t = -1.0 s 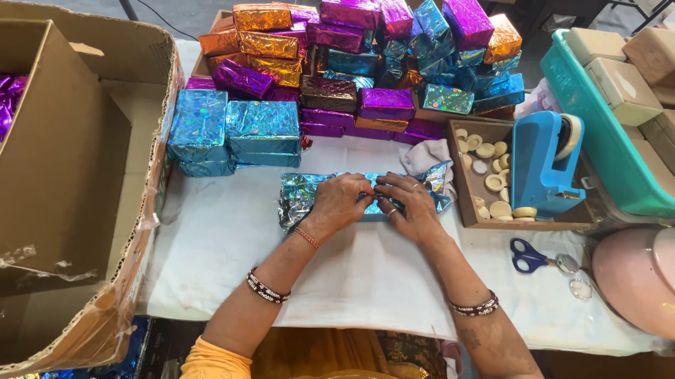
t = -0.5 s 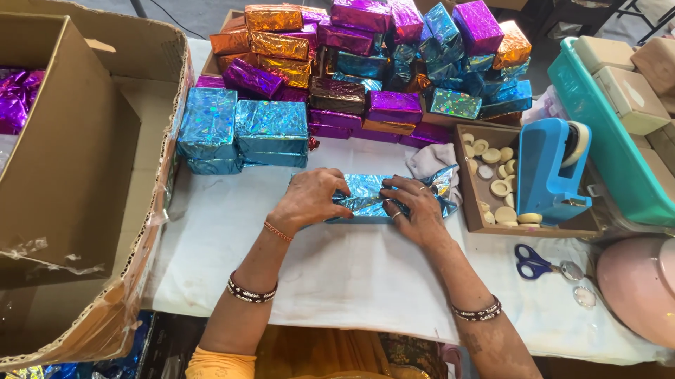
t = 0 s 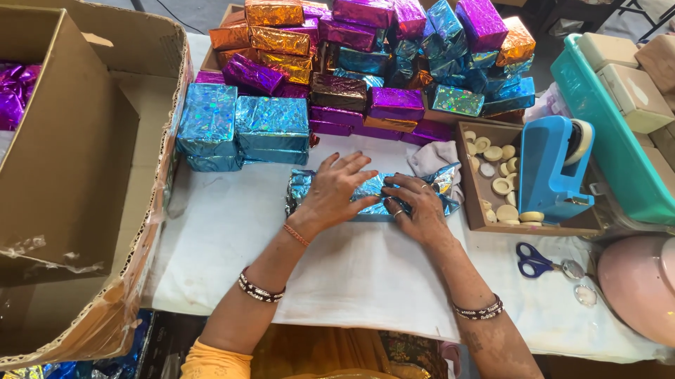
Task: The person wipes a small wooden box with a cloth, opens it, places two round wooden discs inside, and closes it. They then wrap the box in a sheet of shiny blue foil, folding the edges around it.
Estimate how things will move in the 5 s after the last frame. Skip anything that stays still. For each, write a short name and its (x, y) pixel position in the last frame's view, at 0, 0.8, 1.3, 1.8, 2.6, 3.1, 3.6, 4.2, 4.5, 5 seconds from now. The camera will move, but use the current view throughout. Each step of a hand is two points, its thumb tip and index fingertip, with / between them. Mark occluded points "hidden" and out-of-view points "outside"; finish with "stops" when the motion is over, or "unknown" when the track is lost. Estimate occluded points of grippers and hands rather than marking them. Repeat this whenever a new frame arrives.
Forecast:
strip of clear adhesive tape: hidden hidden hidden hidden hidden (573, 187) (584, 185) (567, 238) (570, 244) (460, 209)
left hand: (374, 199)/(373, 177) (367, 198)/(367, 195) (373, 198)/(377, 187) (373, 198)/(375, 192) stops
right hand: (388, 203)/(384, 190) (393, 198)/(390, 180) (387, 204)/(383, 190) (389, 205)/(386, 190) (582, 192)/(584, 184) (573, 182)/(572, 192) (585, 192)/(581, 194) (569, 218)/(566, 223) (576, 224)/(578, 231) (471, 205)/(466, 196)

